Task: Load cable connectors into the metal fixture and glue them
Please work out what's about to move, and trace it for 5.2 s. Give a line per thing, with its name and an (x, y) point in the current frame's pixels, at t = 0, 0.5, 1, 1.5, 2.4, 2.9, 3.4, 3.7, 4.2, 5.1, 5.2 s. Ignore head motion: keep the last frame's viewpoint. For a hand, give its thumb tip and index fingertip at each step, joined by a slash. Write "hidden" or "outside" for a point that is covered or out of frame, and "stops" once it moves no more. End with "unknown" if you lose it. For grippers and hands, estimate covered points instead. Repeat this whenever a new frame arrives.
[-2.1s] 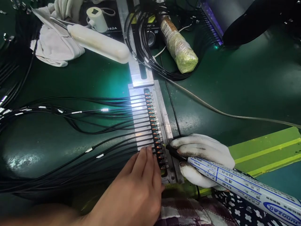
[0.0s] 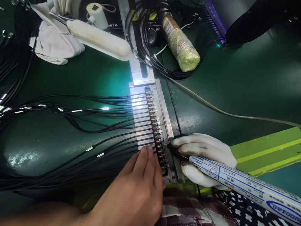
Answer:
glue syringe with blue-and-white label: (235, 180) (234, 177) (242, 184) (243, 199) (244, 198) (242, 195) (241, 194) (244, 198) (244, 198) (246, 206) (247, 208)
left hand: (156, 183)/(161, 162) (158, 184)/(162, 159) (159, 187)/(161, 163) (162, 196)/(163, 168) (160, 195)/(162, 168) (165, 191)/(162, 166) (165, 191)/(162, 166) (167, 191)/(163, 165) (166, 191)/(162, 166) (169, 198)/(166, 172) (168, 196)/(165, 172)
right hand: (180, 164)/(180, 154) (178, 162)/(179, 150) (183, 164)/(185, 153) (180, 170)/(181, 161) (182, 172)/(183, 164) (180, 170)/(181, 160) (180, 168)/(180, 159) (183, 173)/(184, 162) (180, 172)/(182, 162) (183, 173)/(183, 167) (184, 175)/(183, 168)

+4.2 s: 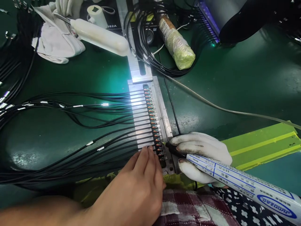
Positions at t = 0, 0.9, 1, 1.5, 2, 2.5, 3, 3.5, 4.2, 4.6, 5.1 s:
glue syringe with blue-and-white label: (233, 178) (235, 185) (236, 187) (238, 189) (237, 188) (234, 184) (233, 181) (235, 184) (232, 180) (242, 201) (236, 198)
left hand: (164, 181)/(160, 158) (166, 187)/(164, 164) (166, 186)/(163, 164) (165, 186)/(163, 162) (165, 188)/(163, 164) (161, 189)/(164, 167) (155, 188)/(159, 169) (153, 195)/(158, 172) (155, 201)/(158, 172) (149, 194)/(156, 172) (148, 195)/(154, 172)
right hand: (177, 161)/(177, 151) (179, 161)/(178, 155) (180, 163)/(179, 157) (182, 164)/(180, 159) (182, 164)/(179, 158) (181, 163)/(179, 156) (180, 160)/(178, 154) (182, 163)/(180, 158) (180, 161)/(179, 155) (193, 175)/(189, 169) (182, 172)/(180, 165)

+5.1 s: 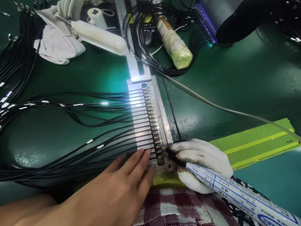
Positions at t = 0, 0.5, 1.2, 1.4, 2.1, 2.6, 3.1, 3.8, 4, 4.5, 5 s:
glue syringe with blue-and-white label: (230, 190) (231, 192) (239, 162) (241, 153) (257, 157) (220, 170) (221, 165) (219, 168) (219, 169) (214, 172) (214, 175)
left hand: (146, 190)/(153, 169) (142, 186)/(154, 169) (129, 164)/(141, 164) (129, 159)/(139, 158) (127, 153)/(131, 162) (125, 166)/(131, 168) (136, 162)/(148, 158) (130, 169)/(148, 164) (127, 171)/(148, 164) (126, 169)/(148, 158) (132, 164)/(148, 158)

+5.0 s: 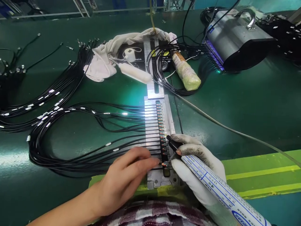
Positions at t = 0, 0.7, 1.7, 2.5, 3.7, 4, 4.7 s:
glue syringe with blue-and-white label: (215, 188) (245, 184) (234, 191) (228, 199) (229, 200) (228, 198) (242, 186)
left hand: (143, 168)/(158, 164) (143, 165)/(156, 159) (142, 175)/(157, 160) (142, 173)/(155, 161) (142, 170)/(155, 160) (141, 170)/(155, 160) (134, 172)/(147, 162)
right hand: (175, 161)/(179, 154) (208, 162)/(204, 149) (198, 185)/(197, 167) (187, 187)/(189, 172) (189, 186)/(190, 173) (188, 186)/(190, 172) (212, 178)/(211, 167)

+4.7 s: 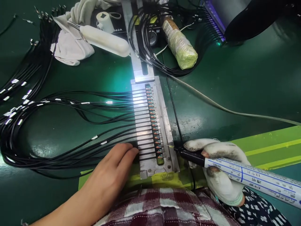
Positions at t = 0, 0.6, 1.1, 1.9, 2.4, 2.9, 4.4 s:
glue syringe with blue-and-white label: (242, 175) (253, 180) (218, 169) (213, 141) (232, 159) (242, 198) (223, 196)
black cable with metal connector: (157, 147) (157, 147) (149, 147) (139, 144) (140, 139) (110, 98) (110, 97)
left hand: (125, 164)/(139, 152) (129, 152)/(132, 160) (116, 162)/(116, 167) (116, 165)/(133, 156) (123, 152)/(129, 146) (106, 119)/(102, 124) (106, 119)/(103, 123)
right hand: (208, 166)/(207, 154) (198, 154)/(205, 144) (158, 152)/(164, 139) (145, 142)/(146, 125) (157, 137)/(162, 123) (190, 180)/(192, 168) (183, 179)/(184, 172)

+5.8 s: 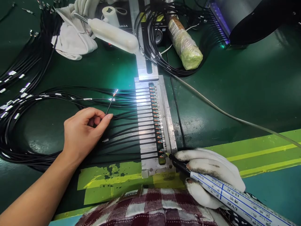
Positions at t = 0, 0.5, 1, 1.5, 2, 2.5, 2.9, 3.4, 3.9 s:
glue syringe with blue-and-white label: (228, 195) (231, 195) (233, 202) (232, 203) (232, 203) (231, 199) (235, 203) (232, 200) (231, 197)
right hand: (186, 178)/(188, 171) (192, 176)/(192, 169) (194, 182)/(191, 178) (194, 181)/(191, 177) (193, 181)/(190, 178) (190, 181)/(189, 175) (195, 184)/(194, 180) (190, 181)/(189, 174) (189, 178)/(188, 171)

